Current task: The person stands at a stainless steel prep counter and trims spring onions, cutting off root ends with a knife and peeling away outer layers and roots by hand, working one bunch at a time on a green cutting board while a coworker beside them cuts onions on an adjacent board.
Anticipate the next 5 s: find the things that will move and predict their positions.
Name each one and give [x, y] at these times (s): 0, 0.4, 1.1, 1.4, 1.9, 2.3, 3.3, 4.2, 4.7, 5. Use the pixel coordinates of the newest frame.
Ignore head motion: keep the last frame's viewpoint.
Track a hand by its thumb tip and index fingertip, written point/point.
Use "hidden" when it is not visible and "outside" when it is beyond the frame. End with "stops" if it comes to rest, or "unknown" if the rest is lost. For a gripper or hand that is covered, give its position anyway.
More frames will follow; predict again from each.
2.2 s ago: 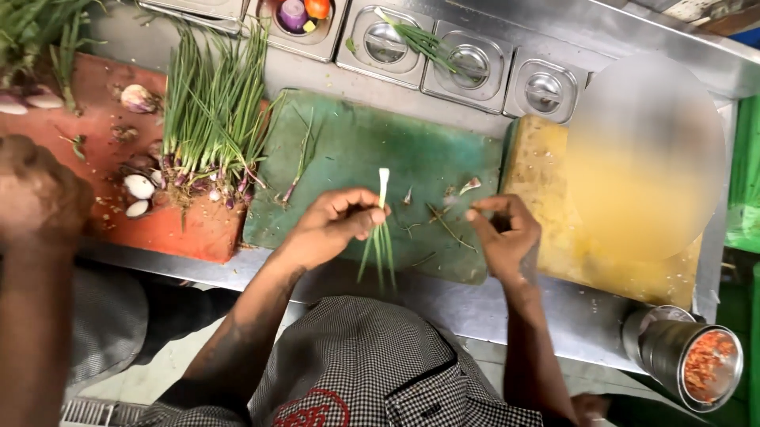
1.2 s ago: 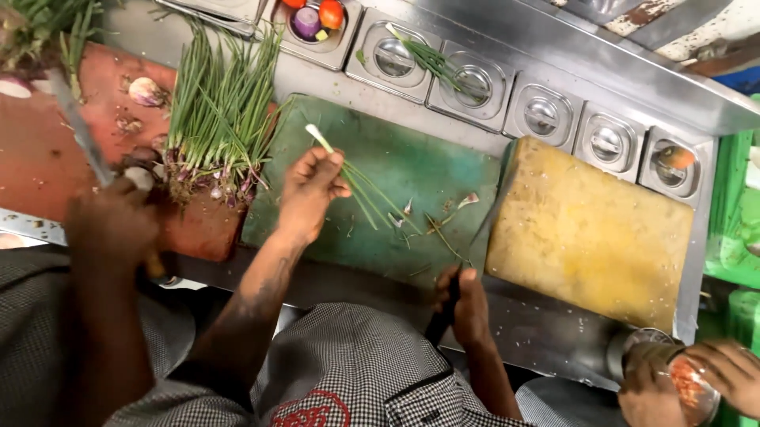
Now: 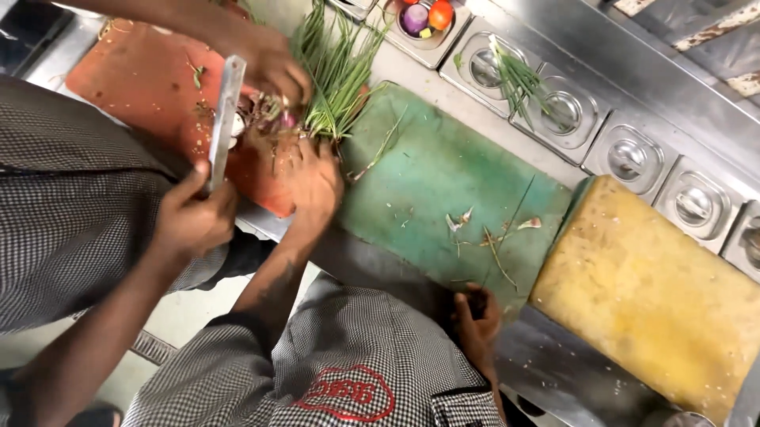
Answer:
long black-handled knife: [496, 255] [494, 252] [484, 250] [483, 246] [463, 207] [481, 230] [549, 221] [537, 230] [505, 219] [545, 246]
spring onion with several leaves: hidden [360, 197] [409, 252] [435, 261] [439, 253] [432, 242] [445, 252] [465, 256] [457, 252] [440, 238]
left hand: [342, 161]/[333, 149] [373, 183]/[375, 172] [435, 246]/[446, 229] [455, 265]/[462, 248] [454, 263]/[464, 250] [449, 252]/[462, 243] [452, 242]/[460, 240] [464, 260]/[460, 261] [458, 255]/[457, 248] [442, 242]/[440, 243]
right hand: [459, 297]/[467, 288] [457, 298]/[465, 287] [471, 268]/[454, 264] [483, 271]/[472, 257] [461, 264]/[447, 263] [468, 256]/[444, 266] [486, 263]/[485, 258] [487, 246]/[484, 244] [487, 242]/[486, 257] [517, 252]/[511, 259]

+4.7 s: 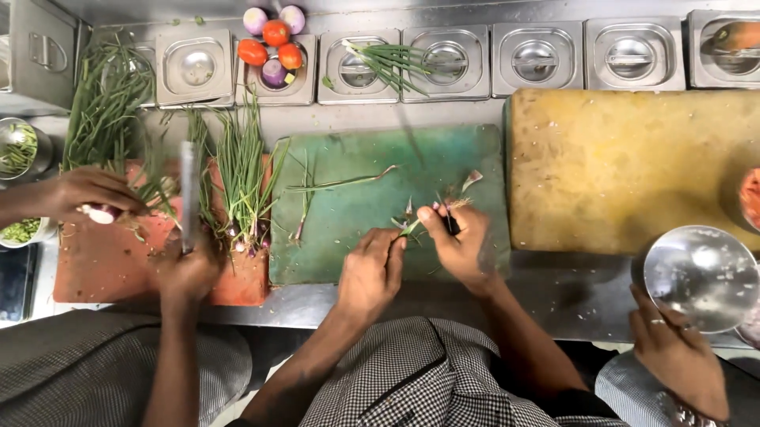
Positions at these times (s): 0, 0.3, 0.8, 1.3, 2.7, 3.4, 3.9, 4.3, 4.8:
long black-handled knife: [427, 178] [488, 173] [453, 164] [461, 171] [445, 170] [471, 180] [453, 184] [460, 184] [456, 190]
spring onion with several leaves: [401, 237] [382, 233] [410, 245] [394, 251] [419, 277] [425, 277] [426, 284] [429, 284] [436, 292]
left hand: [401, 241]/[399, 234] [384, 237]/[386, 237] [407, 254]/[403, 250] [396, 250]/[404, 239] [385, 232]/[381, 233] [406, 249]/[405, 234] [404, 249]/[407, 241] [393, 238]/[391, 234] [402, 249]/[404, 249]
right hand: [422, 210]/[435, 222] [464, 196]/[466, 206] [422, 220]/[421, 219] [442, 210]/[441, 205] [410, 257]/[417, 251] [424, 250]/[419, 248] [417, 259]/[414, 258] [419, 258]/[415, 258] [420, 268]/[416, 271]

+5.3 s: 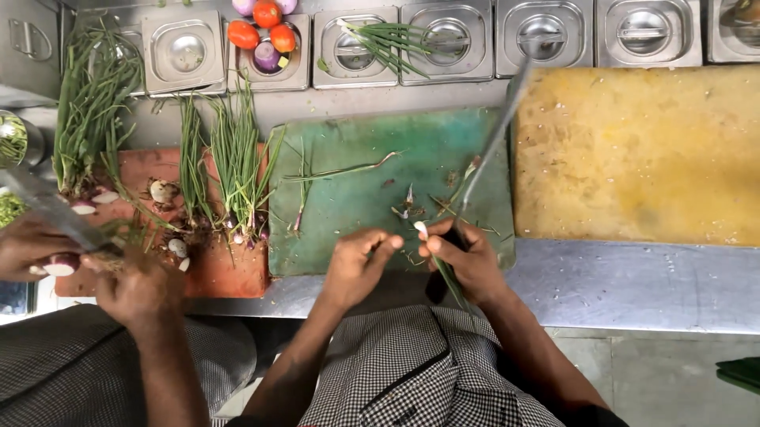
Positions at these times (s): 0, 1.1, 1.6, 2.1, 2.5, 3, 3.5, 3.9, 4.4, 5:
long black-handled knife: [477, 172] [412, 184] [450, 192] [403, 187] [509, 184] [359, 195] [458, 186] [474, 184] [443, 193] [419, 187]
spring onion with several leaves: [442, 264] [350, 203] [329, 196] [345, 199] [351, 188] [379, 198] [373, 129] hidden hidden hidden
short slender spring onion: [304, 192] [304, 192] [304, 192] [304, 192] [304, 192] [304, 192] [304, 192] [304, 192] [304, 192] [353, 235]
left hand: [398, 244]/[395, 231] [321, 193]/[329, 185] [303, 189]/[309, 186] [317, 193]/[322, 190] [327, 188]/[330, 182] [351, 195]/[352, 187] [359, 105]/[357, 110] [363, 94]/[367, 94] [308, 213]/[295, 198] [374, 235]/[373, 218]
right hand: [433, 242]/[426, 240] [410, 252]/[415, 239] [443, 236]/[434, 265] [424, 215]/[412, 231] [467, 234]/[447, 259] [408, 226]/[413, 248] [451, 229]/[435, 236] [435, 239]/[440, 225] [435, 235]/[432, 228] [415, 242]/[418, 225]

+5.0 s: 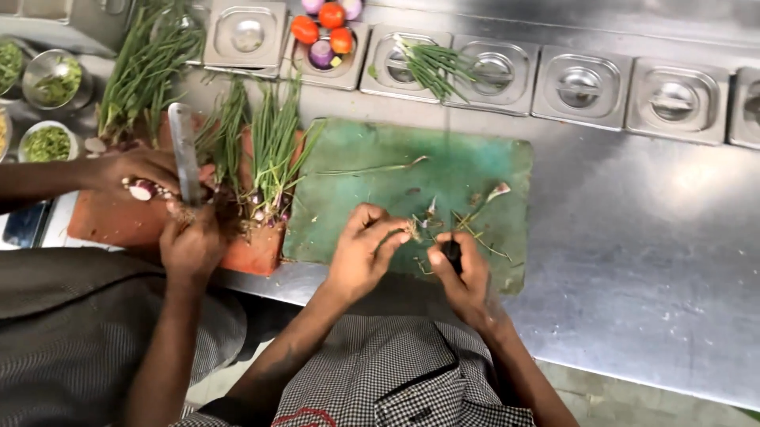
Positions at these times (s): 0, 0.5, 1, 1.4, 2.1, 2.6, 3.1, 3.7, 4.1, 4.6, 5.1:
long black-handled knife: [450, 202] [416, 213] [408, 211] [466, 228] [470, 171] [489, 194] [489, 186] [549, 183] [503, 184] [484, 176] [426, 225]
short slender spring onion: [386, 232] [411, 249] [413, 255] [364, 229] [424, 244] [430, 246] [440, 244] [418, 244] [422, 254] [415, 230] [388, 213]
left hand: [402, 238]/[405, 221] [423, 254]/[415, 230] [420, 263]/[421, 251] [380, 233]/[381, 225] [418, 249]/[419, 232] [425, 248]/[426, 246] [435, 254]/[432, 248] [415, 251]/[411, 248] [421, 244]/[430, 252] [409, 224]/[415, 227] [368, 200]/[377, 204]
right hand: [437, 253]/[442, 238] [435, 250]/[433, 247] [444, 246]/[441, 269] [473, 252]/[468, 270] [435, 241]/[436, 235] [470, 226]/[474, 229] [450, 238]/[457, 239] [515, 211]/[522, 219] [450, 242]/[453, 235] [449, 235]/[464, 232] [418, 265]/[427, 256]

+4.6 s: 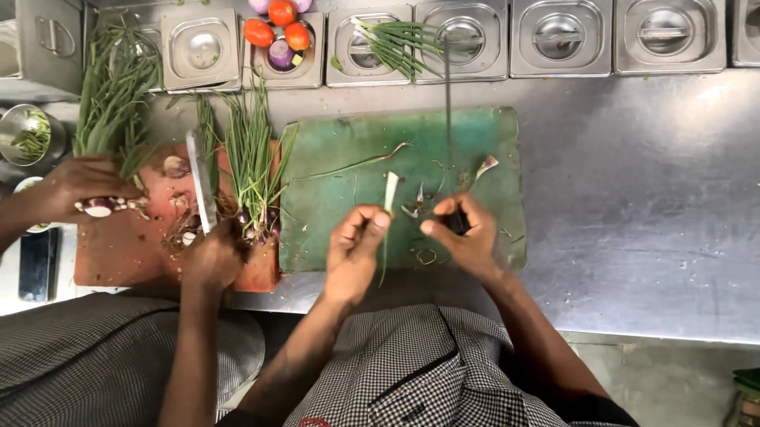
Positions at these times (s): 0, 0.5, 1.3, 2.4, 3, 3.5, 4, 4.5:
long black-handled knife: [451, 154] [401, 215] [404, 207] [430, 214] [485, 209] [494, 207] [489, 178] [462, 184]
short slender spring onion: [387, 223] [356, 211] [348, 206] [349, 209] [374, 176] hidden hidden hidden
long thin spring onion: [354, 165] [354, 165] [354, 165] [354, 165] [354, 165] [354, 165] [334, 154] [394, 240]
left hand: [381, 218]/[390, 220] [334, 201]/[344, 203] [323, 200]/[332, 202] [329, 202]/[336, 205] [362, 166]/[364, 170] [395, 144]/[384, 132] [380, 143]/[376, 132] [406, 198]/[406, 189]
right hand: [427, 220]/[442, 215] [399, 257]/[408, 246] [403, 237]/[397, 243] [419, 246]/[427, 252] [487, 239]/[467, 255] [470, 243]/[470, 234] [465, 221]/[475, 190] [446, 218]/[450, 221]

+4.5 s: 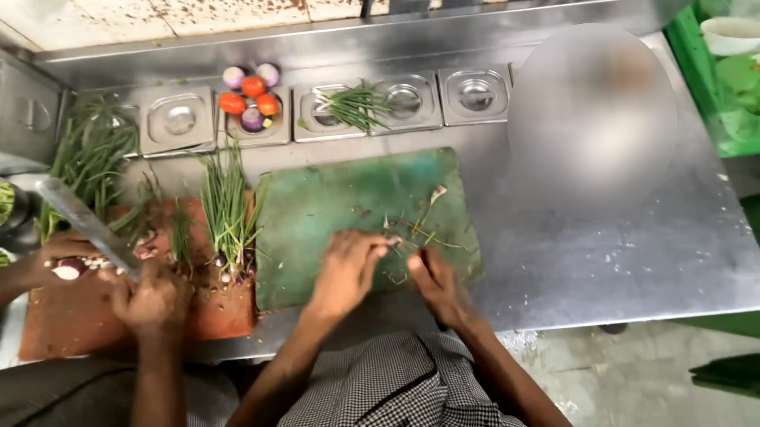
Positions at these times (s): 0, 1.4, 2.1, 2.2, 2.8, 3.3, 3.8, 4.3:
long black-handled knife: [425, 231] [515, 311] [444, 262] [470, 255] [451, 215] [468, 216] [407, 293] [418, 297]
long thin spring onion: [368, 247] [275, 364] [444, 356] [457, 353] [440, 322] [362, 306] [298, 293] [318, 282]
left hand: [377, 243]/[377, 235] [352, 315]/[356, 306] [427, 330]/[426, 318] [428, 331]/[427, 322] [407, 305]/[419, 309] [394, 299]/[402, 298] [324, 261]/[332, 259] [339, 256]/[345, 257]
right hand: [414, 260]/[418, 265] [506, 346]/[499, 369] [443, 311]/[446, 311] [462, 300]/[464, 302] [436, 280]/[434, 270] [427, 275]/[433, 279] [403, 332]/[402, 323] [426, 311]/[426, 339]

